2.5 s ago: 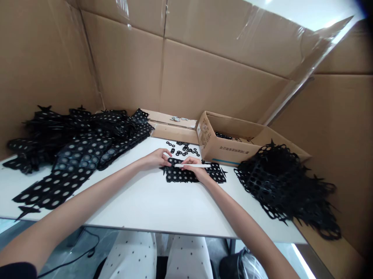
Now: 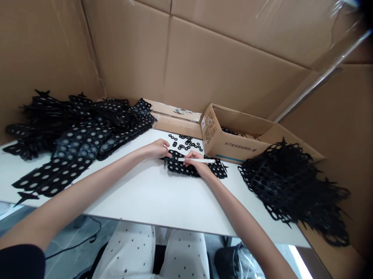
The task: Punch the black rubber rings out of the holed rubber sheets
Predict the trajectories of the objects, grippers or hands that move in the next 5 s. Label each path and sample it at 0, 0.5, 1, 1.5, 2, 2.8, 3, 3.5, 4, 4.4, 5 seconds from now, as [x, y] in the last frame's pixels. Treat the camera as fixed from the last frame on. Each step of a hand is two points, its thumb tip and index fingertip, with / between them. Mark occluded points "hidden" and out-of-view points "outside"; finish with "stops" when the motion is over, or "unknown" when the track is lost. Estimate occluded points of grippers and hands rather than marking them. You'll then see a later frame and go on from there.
black perforated rubber sheet: [195, 167] [195, 167] [195, 166] [194, 168] [193, 167] [191, 165] [190, 165] [190, 165] [190, 164] [187, 166] [186, 166]
white pen-shaped tool: [196, 160] [204, 159] [201, 160] [199, 161] [207, 158] [204, 159] [208, 158] [209, 157] [205, 158] [203, 161] [211, 158]
left hand: [173, 157]/[170, 148] [172, 157]/[165, 150] [175, 155]/[164, 148] [177, 152]/[174, 148] [176, 158]/[175, 148] [175, 156]/[171, 148] [175, 155]/[170, 148] [175, 154]/[169, 147] [177, 151]/[169, 141] [175, 154]/[175, 149] [177, 158]/[175, 150]
right hand: [185, 161]/[187, 160] [193, 160]/[194, 159] [190, 161]/[192, 161] [186, 164]/[189, 162] [196, 159]/[197, 160] [192, 160]/[195, 159] [197, 159]/[199, 160] [198, 159]/[199, 159] [191, 160]/[195, 160] [190, 163]/[194, 161] [199, 160]/[199, 160]

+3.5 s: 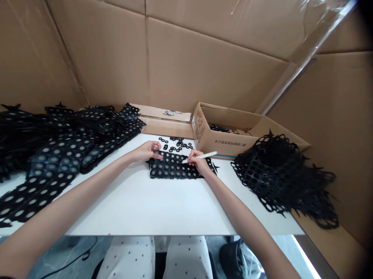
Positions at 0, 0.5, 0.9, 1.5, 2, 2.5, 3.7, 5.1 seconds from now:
white pen-shaped tool: [200, 157] [196, 158] [194, 161] [202, 158] [198, 159] [197, 160] [206, 158] [210, 159]
left hand: [165, 158]/[159, 151] [166, 155]/[157, 145] [164, 158]/[164, 152] [167, 161]/[165, 154] [169, 156]/[165, 148] [179, 159]/[176, 157] [182, 163]/[179, 162] [188, 163]/[181, 162]
right hand: [189, 160]/[191, 160] [182, 161]/[186, 161] [181, 165]/[185, 163] [190, 161]/[190, 161] [186, 162]/[187, 162] [184, 164]/[184, 163] [193, 162]/[196, 163] [196, 162]/[198, 162]

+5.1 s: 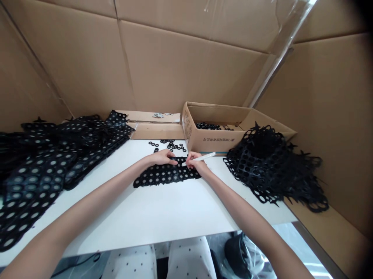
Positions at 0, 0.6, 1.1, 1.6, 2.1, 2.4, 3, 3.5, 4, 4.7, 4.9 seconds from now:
black perforated rubber sheet: [168, 173] [167, 173] [165, 172] [165, 172] [164, 172] [165, 172] [164, 172] [165, 172] [164, 171] [160, 171] [160, 171]
left hand: [178, 165]/[171, 164] [180, 164]/[175, 164] [176, 164]/[175, 162] [179, 163]/[173, 163] [178, 163]/[173, 163] [179, 162]/[173, 163] [179, 163]/[173, 164] [184, 163]/[177, 161] [185, 161]/[175, 160] [181, 161]/[180, 159] [184, 160]/[177, 160]
right hand: [187, 162]/[189, 162] [184, 164]/[187, 164] [187, 161]/[190, 161] [187, 162]/[190, 161] [185, 162]/[189, 161] [185, 162]/[189, 161] [183, 164]/[186, 163] [190, 161]/[193, 161] stops

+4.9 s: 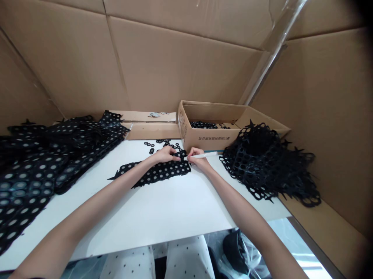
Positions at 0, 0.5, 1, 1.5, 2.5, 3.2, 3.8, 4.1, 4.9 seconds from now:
black perforated rubber sheet: [156, 171] [154, 172] [154, 172] [154, 171] [153, 172] [153, 171] [177, 167] [175, 169] [173, 169]
white pen-shaped tool: [200, 156] [197, 158] [205, 154] [206, 153] [204, 155] [200, 158] [220, 146] [243, 143] [171, 171]
left hand: [180, 159]/[173, 160] [180, 159]/[176, 160] [180, 160]/[178, 159] [186, 160]/[178, 160] [185, 159]/[180, 160] [186, 159]/[182, 160] [152, 171]/[148, 160] [153, 171]/[151, 162] [147, 172]/[147, 161]
right hand: [188, 158]/[190, 158] [184, 161]/[187, 160] [190, 156]/[193, 156] [193, 157]/[194, 157] [192, 158]/[194, 158] [189, 161]/[189, 160] [207, 148]/[210, 151] [223, 140]/[228, 144] [159, 174]/[158, 172]

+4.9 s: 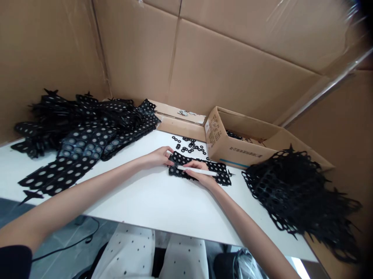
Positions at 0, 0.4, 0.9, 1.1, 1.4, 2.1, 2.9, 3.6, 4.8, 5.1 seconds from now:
black perforated rubber sheet: [199, 170] [201, 169] [199, 169] [198, 169] [200, 169] [199, 170] [197, 169] [196, 168] [192, 167] [193, 164]
white pen-shaped tool: [198, 170] [195, 171] [205, 168] [202, 169] [199, 170] [206, 167] [206, 169] stops
left hand: [175, 164]/[175, 155] [175, 162]/[174, 150] [174, 163]/[172, 151] [175, 161]/[171, 150] [179, 161]/[176, 150] [178, 160]/[167, 152] [180, 166]/[176, 151] [180, 161]/[174, 150] [174, 160]/[172, 152] [180, 157]/[174, 148]
right hand: [187, 170]/[184, 168] [184, 170]/[181, 166] [192, 167]/[191, 166] [190, 168]/[189, 167] [187, 169]/[185, 166] [194, 167]/[194, 168] [193, 170]/[194, 168] [194, 169]/[196, 170] [197, 170]/[199, 169] [194, 170]/[195, 169]

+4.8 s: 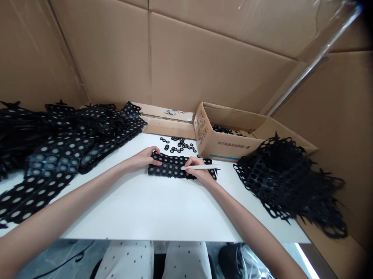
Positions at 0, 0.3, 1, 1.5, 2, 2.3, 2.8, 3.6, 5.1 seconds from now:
black perforated rubber sheet: [181, 167] [182, 165] [181, 167] [181, 163] [179, 169] [179, 172] [176, 170] [176, 171] [173, 170]
white pen-shaped tool: [199, 167] [199, 168] [200, 165] [198, 167] [199, 167] [201, 169] [207, 163] [208, 164] [211, 162]
left hand: [162, 163]/[159, 155] [167, 160]/[159, 151] [161, 162]/[159, 157] [164, 159]/[161, 154] [169, 153]/[168, 146] [186, 165]/[178, 162] [184, 168]/[184, 157] [183, 169]/[185, 156] [182, 170]/[187, 154]
right hand: [187, 170]/[188, 169] [184, 171]/[185, 169] [191, 167]/[193, 168] [187, 170]/[188, 170] [187, 172]/[188, 170] [188, 173]/[189, 171] [193, 167]/[193, 168] [195, 166]/[194, 166] [198, 164]/[198, 166]

